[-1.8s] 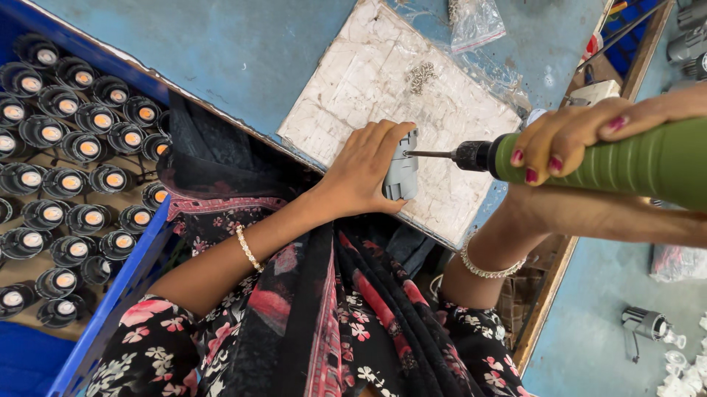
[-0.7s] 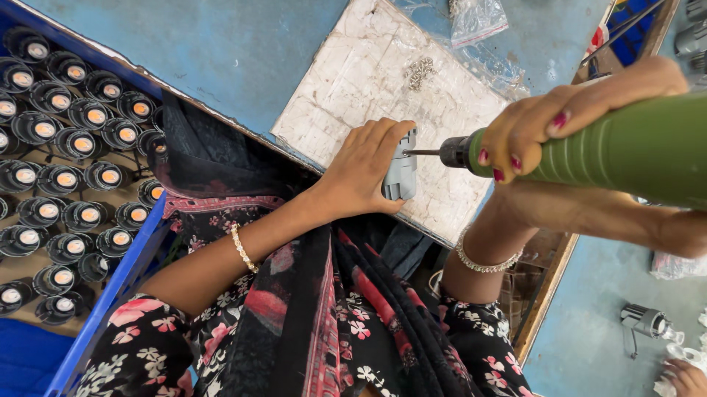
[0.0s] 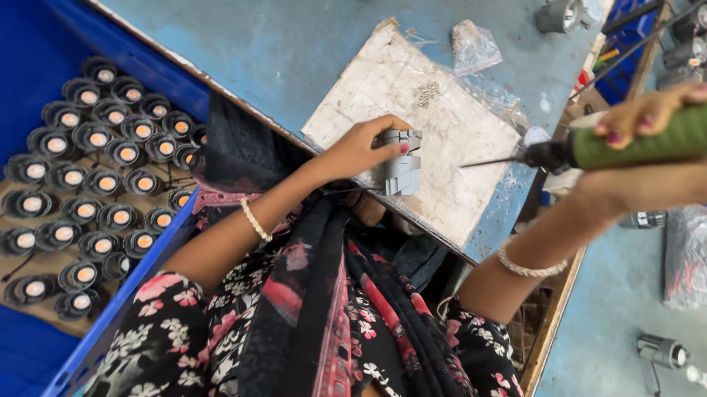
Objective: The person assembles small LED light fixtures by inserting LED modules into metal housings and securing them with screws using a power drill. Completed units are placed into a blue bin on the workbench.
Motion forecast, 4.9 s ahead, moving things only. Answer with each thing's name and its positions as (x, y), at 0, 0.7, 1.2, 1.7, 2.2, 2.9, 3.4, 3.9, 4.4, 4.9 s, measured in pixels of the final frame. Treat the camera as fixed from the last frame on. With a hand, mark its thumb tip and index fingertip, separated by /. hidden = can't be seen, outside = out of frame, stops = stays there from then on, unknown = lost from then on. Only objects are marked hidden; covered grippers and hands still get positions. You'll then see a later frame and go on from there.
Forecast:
green electric screwdriver: (619, 146) hidden hidden hidden hidden hidden hidden (699, 158) stops
assembled gray LED fixture: (398, 163) (302, 155) (83, 206) (143, 179) (164, 186) hidden hidden hidden hidden hidden
gray LED module with wire: (661, 351) (661, 351) (661, 351) (661, 351) (661, 351) (661, 351) (661, 351) (672, 338) (570, 329) (454, 186)
left hand: (404, 154)/(408, 135) (301, 136)/(295, 122) (77, 205)/(73, 205) (166, 174)/(158, 174) (178, 176)/(172, 177) (127, 103)/(120, 88) (376, 257)/(378, 234) (357, 167)/(349, 150) (351, 158)/(342, 143) (358, 236)/(346, 230)
right hand: outside/(677, 117) (553, 144)/(555, 128) (407, 150)/(414, 135) (391, 150)/(395, 138) (386, 151)/(387, 146) (404, 160)/(404, 158) (636, 261)/(658, 261) (666, 318)/(699, 337) (555, 338)/(579, 312) (450, 212)/(435, 176)

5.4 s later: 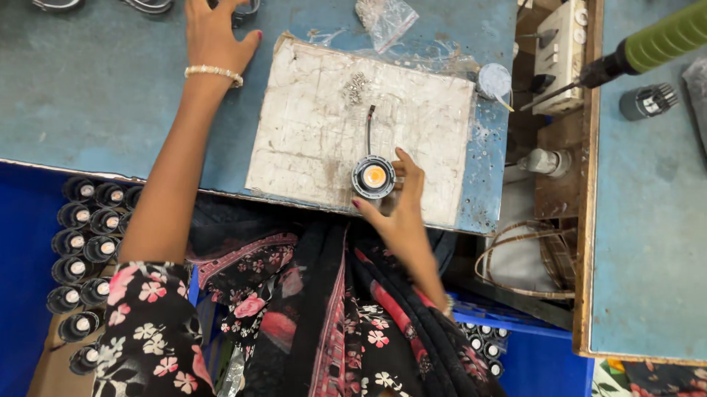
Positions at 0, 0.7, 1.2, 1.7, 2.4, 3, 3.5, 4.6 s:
gray LED module with wire: (373, 178) (376, 179) (393, 191) (377, 177) (378, 177) (378, 177) (376, 179) (370, 179)
gray ring housing: (237, 8) (312, 141) (309, 151) (332, 157) (407, 161) (391, 173) (388, 176) (383, 175)
left hand: (255, 34)/(236, 2) (324, 172)/(294, 131) (328, 180)/(272, 124) (313, 172)/(334, 133) (389, 210)/(364, 139) (383, 203)/(375, 153) stops
right hand: (355, 202)/(399, 151) (360, 196)/(378, 152) (368, 194)/(409, 160) (368, 198)/(402, 159) (392, 192)/(412, 134) (380, 208)/(392, 144) (379, 206)/(396, 149) (375, 211)/(370, 145)

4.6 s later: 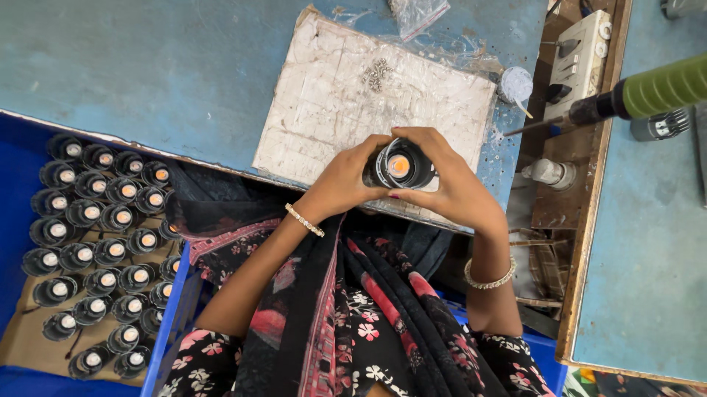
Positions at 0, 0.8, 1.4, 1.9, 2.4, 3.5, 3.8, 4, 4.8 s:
gray LED module with wire: (394, 167) (393, 164) (397, 181) (398, 187) (394, 183) (391, 184) stops
gray ring housing: (404, 163) (401, 162) (399, 149) (394, 158) (385, 156) stops
left hand: (395, 192)/(392, 140) (397, 191)/(392, 140) (406, 194)/(394, 165) (391, 157)/(378, 135) (390, 153)/(381, 157) (387, 155)/(380, 160) (385, 154)/(380, 162) stops
right hand: (392, 200)/(396, 130) (396, 193)/(396, 130) (387, 218)/(429, 138) (392, 219)/(415, 136) (392, 219)/(399, 131) (389, 220)/(396, 132) stops

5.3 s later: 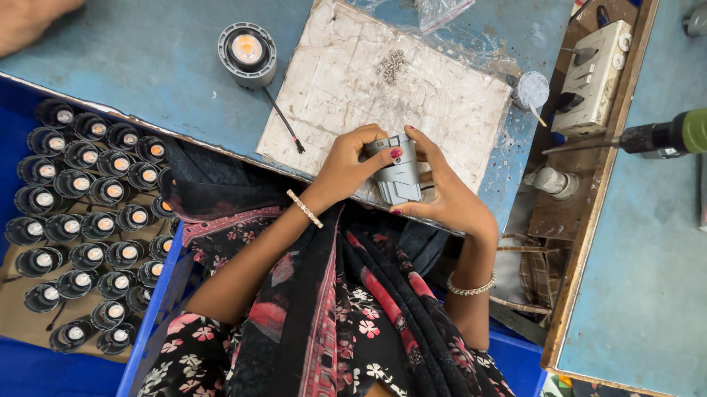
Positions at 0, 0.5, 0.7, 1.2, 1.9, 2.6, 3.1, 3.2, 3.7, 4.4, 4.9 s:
green electric screwdriver: (668, 136) (668, 136) (668, 136) (668, 136) (668, 136) (668, 136) outside outside outside outside outside
right hand: (394, 216)/(410, 128) (393, 217)/(410, 127) (407, 208)/(412, 127) (412, 71)/(415, 61) (479, 149)/(479, 141) (524, 123)/(520, 125) (514, 140)/(517, 142) (516, 145)/(519, 146) (529, 144)/(536, 147) (512, 140)/(524, 130) outside

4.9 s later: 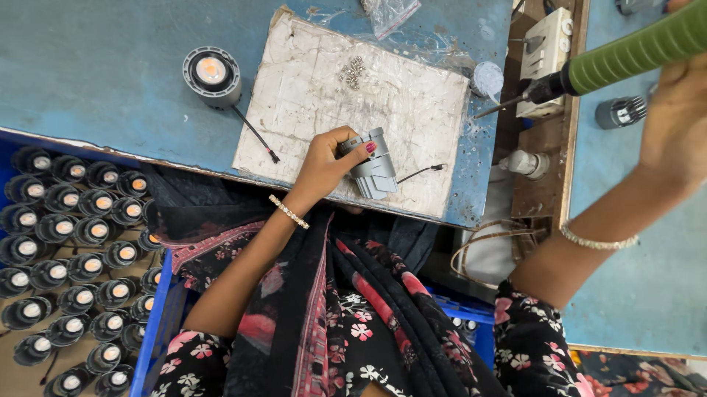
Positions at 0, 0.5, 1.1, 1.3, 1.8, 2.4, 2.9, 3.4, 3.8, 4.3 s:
green electric screwdriver: (613, 61) (592, 108) (500, 114) (495, 118) (483, 111) (473, 113) (470, 110) (583, 79) (688, 77) (688, 77)
gray LED module with wire: (373, 174) (372, 177) (374, 177) (373, 177) (374, 177) (378, 179) (381, 178) (375, 173) (399, 156) (359, 173)
gray ring housing: (365, 146) (363, 149) (364, 150) (364, 149) (368, 147) (374, 151) (377, 149) (371, 142) (397, 137) (345, 142)
left hand: (368, 150)/(360, 158) (371, 152)/(360, 161) (373, 149)/(363, 158) (372, 150)/(364, 159) (393, 209)/(373, 125) (394, 203)/(376, 131) (394, 201)/(378, 129) (387, 198)/(377, 119) (401, 209)/(435, 157) (369, 208)/(336, 120)
right hand: outside/(690, 41) outside/(689, 85) (666, 181)/(530, 63) (667, 182)/(527, 73) (662, 156)/(512, 60) (645, 162)/(506, 76) (627, 161)/(507, 83) outside/(665, 5) (412, 179)/(397, 154) (378, 139)/(364, 133)

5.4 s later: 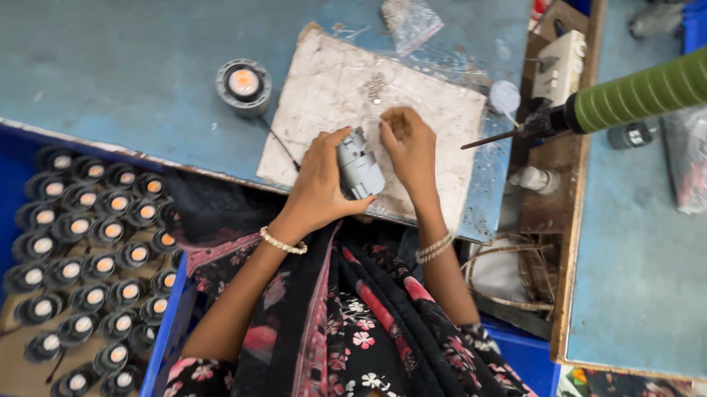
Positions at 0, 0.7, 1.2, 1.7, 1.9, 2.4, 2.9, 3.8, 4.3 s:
green electric screwdriver: (613, 101) (681, 117) (661, 152) (655, 127) (653, 107) (655, 78) (605, 144) (570, 132) (558, 126)
gray LED module with wire: (361, 173) (364, 174) (367, 175) (366, 176) (366, 176) (391, 180) (401, 183) stops
gray ring housing: (350, 146) (353, 145) (357, 145) (357, 147) (357, 146) (386, 151) (398, 154) stops
left hand: (372, 198)/(348, 127) (371, 199)/(348, 127) (376, 200)/(352, 127) (375, 201)/(351, 131) (375, 202)/(352, 131) (397, 203)/(388, 133) (407, 206)/(402, 135) stops
right hand: (385, 127)/(387, 119) (527, 164)/(521, 158) (512, 194)/(514, 188) (488, 177)/(491, 168) (516, 187)/(524, 155) outside outside/(652, 104) (689, 203)/(571, 103) (667, 187)/(554, 97)

